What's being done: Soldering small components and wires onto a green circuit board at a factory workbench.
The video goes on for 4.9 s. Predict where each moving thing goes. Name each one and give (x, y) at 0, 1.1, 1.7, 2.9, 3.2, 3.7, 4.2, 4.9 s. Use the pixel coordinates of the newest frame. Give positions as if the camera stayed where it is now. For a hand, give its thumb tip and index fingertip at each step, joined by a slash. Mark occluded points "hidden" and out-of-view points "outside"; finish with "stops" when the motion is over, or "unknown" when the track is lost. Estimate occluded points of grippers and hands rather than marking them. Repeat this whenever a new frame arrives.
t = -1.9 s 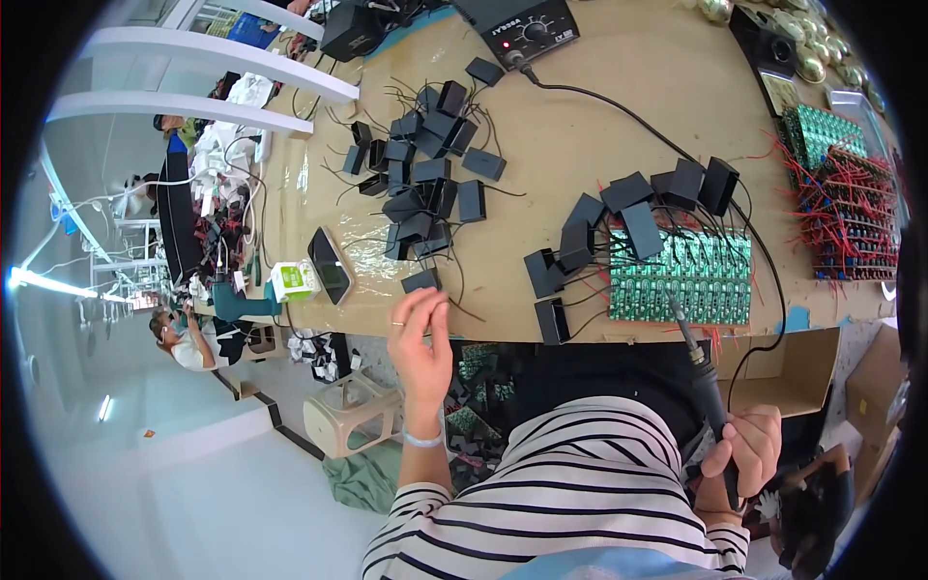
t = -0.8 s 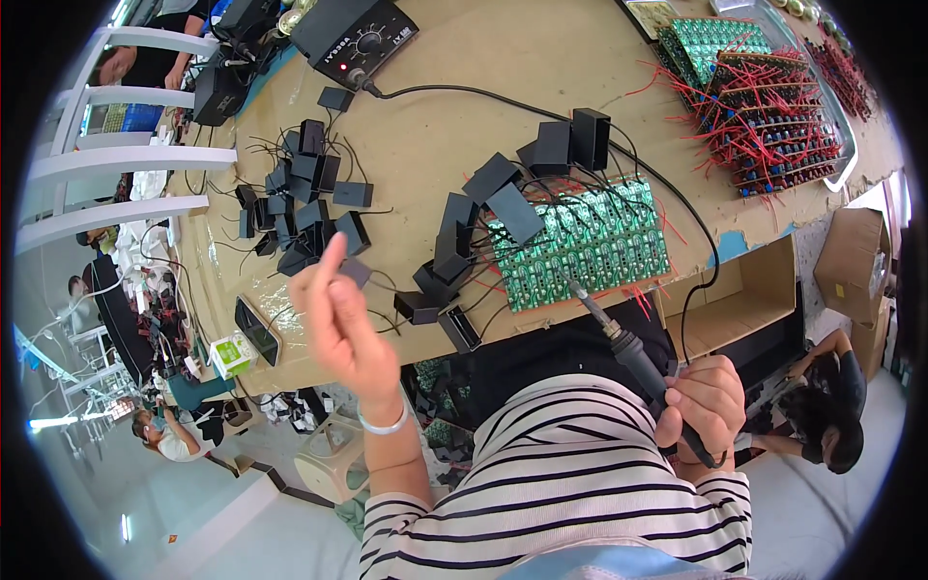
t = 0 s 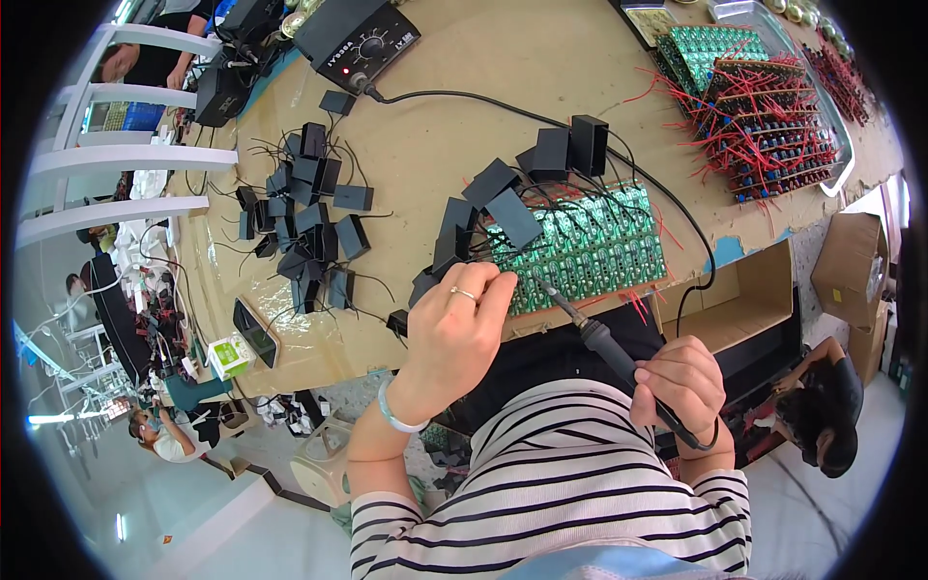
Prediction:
soldering iron: (603, 342) (632, 346) (633, 350) (619, 345) (605, 339) (588, 347) (634, 353) (672, 308)
black box capacitor with wire leads: (399, 323) (398, 325) (398, 251) (396, 307) (396, 321) (399, 330) stops
left hand: (496, 294)/(506, 278) (497, 290)/(505, 277) (473, 314)/(488, 284) (485, 289)/(498, 278) (494, 289)/(510, 274) stops
right hand: (635, 374)/(641, 373) (661, 386)/(670, 385) (667, 398)/(674, 391) (650, 382)/(658, 380) (638, 374)/(647, 373) (617, 393)/(620, 393) (662, 417)/(680, 400) (717, 352)/(714, 329)

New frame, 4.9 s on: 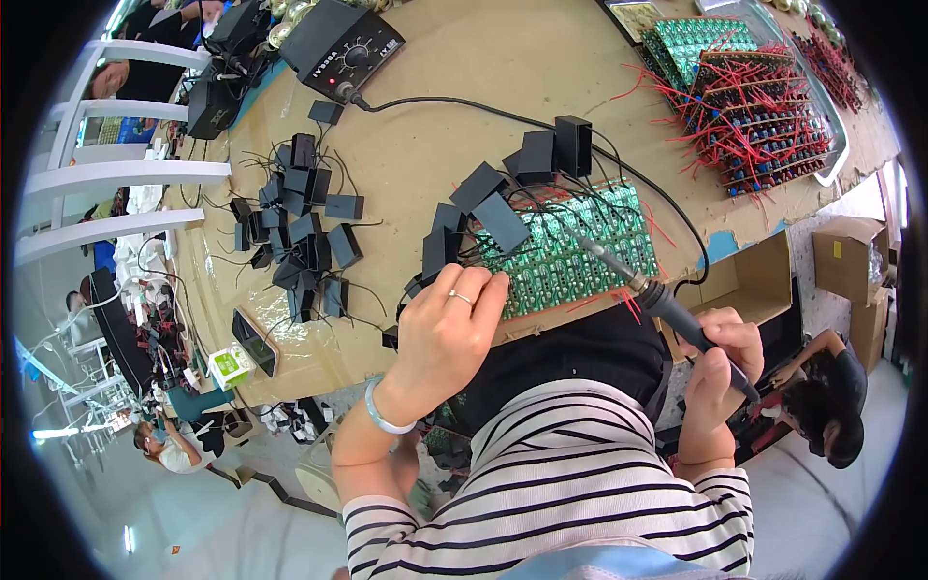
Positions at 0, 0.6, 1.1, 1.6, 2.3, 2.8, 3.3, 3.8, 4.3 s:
soldering iron: (666, 306) (670, 312) (670, 322) (646, 340) (602, 364) (598, 361) (632, 366) (642, 370) (637, 360)
black box capacitor with wire leads: (392, 336) (436, 327) (436, 327) (419, 332) (398, 338) (399, 338) (398, 339) (399, 342) (425, 341)
left hand: (490, 292)/(498, 278) (417, 299)/(409, 271) (409, 309)/(414, 272) (429, 319)/(436, 297) (498, 320)/(505, 308) (501, 321)/(506, 309) (502, 320)/(504, 312) (503, 321)/(507, 309) (423, 371)/(397, 341)
right hand: (713, 350)/(709, 325) (717, 354)/(712, 335) (721, 360)/(714, 341) (683, 371)/(692, 362) (632, 388)/(639, 383) (630, 387)/(635, 383) (653, 405)/(661, 402) (667, 412)/(677, 403) (672, 407)/(683, 391)

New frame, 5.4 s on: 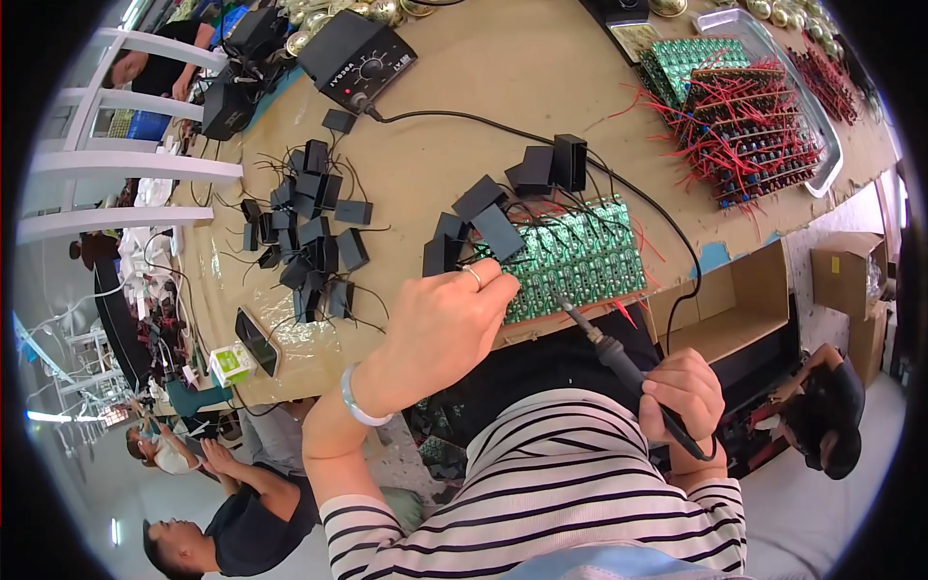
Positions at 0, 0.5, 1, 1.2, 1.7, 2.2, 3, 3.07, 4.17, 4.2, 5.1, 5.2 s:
soldering iron: (616, 358) (596, 344) (585, 351) (581, 354) (626, 354) (627, 359) (616, 375) (612, 378) (595, 374) (594, 374) (622, 374) (624, 375)
left hand: (499, 299)/(506, 292) (502, 290)/(502, 285) (503, 295)/(501, 293) (503, 294)/(497, 297) (502, 297)/(496, 296) (497, 297)/(500, 279) (492, 316)/(495, 306) (497, 320)/(503, 312) (512, 322)/(517, 313) stops
right hand: (640, 385)/(649, 381) (622, 374)/(628, 369) (613, 385)/(614, 386) (605, 393)/(607, 392) (647, 394)/(654, 391) (648, 399)/(657, 393) (642, 410)/(648, 407) (639, 409)/(644, 406) (622, 406)/(624, 400) (621, 407)/(623, 401) (648, 410)/(653, 408) (649, 410)/(654, 408)

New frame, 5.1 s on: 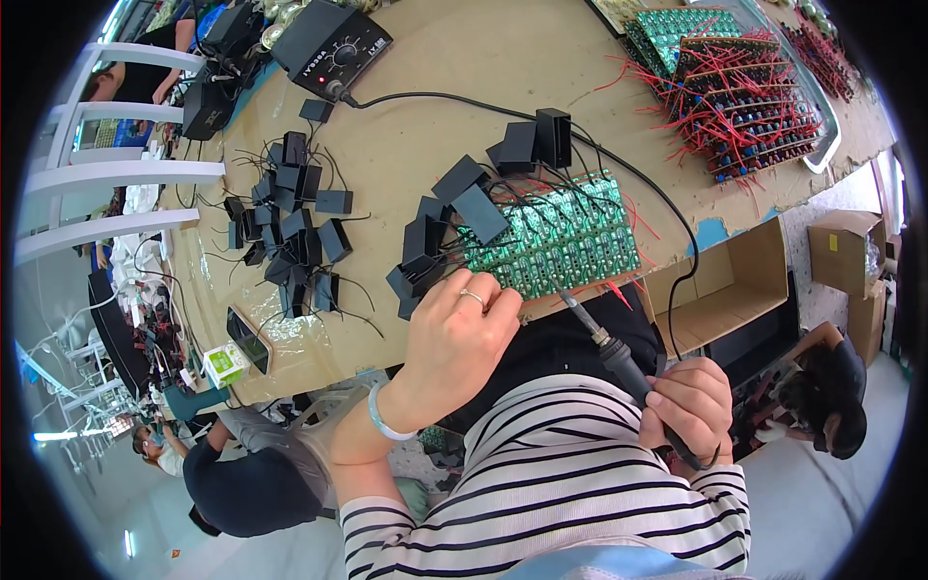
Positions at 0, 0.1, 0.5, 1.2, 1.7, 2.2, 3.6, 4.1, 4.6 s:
soldering iron: (619, 360) (621, 360) (633, 360) (632, 355) (610, 343) (600, 332) hidden (628, 338) (616, 352)
left hand: (501, 313)/(508, 300) (500, 312)/(507, 298) (457, 301)/(443, 275) (351, 272)/(359, 259) (476, 286)/(498, 270) (480, 292)/(507, 268) (488, 287)/(510, 270) (430, 237)/(419, 225) (502, 299)/(514, 283)
right hand: (647, 397)/(652, 396) (648, 397)/(653, 396) (654, 401)/(664, 394) (655, 400)/(666, 389) (637, 376)/(642, 374) (630, 363)/(631, 360) unknown

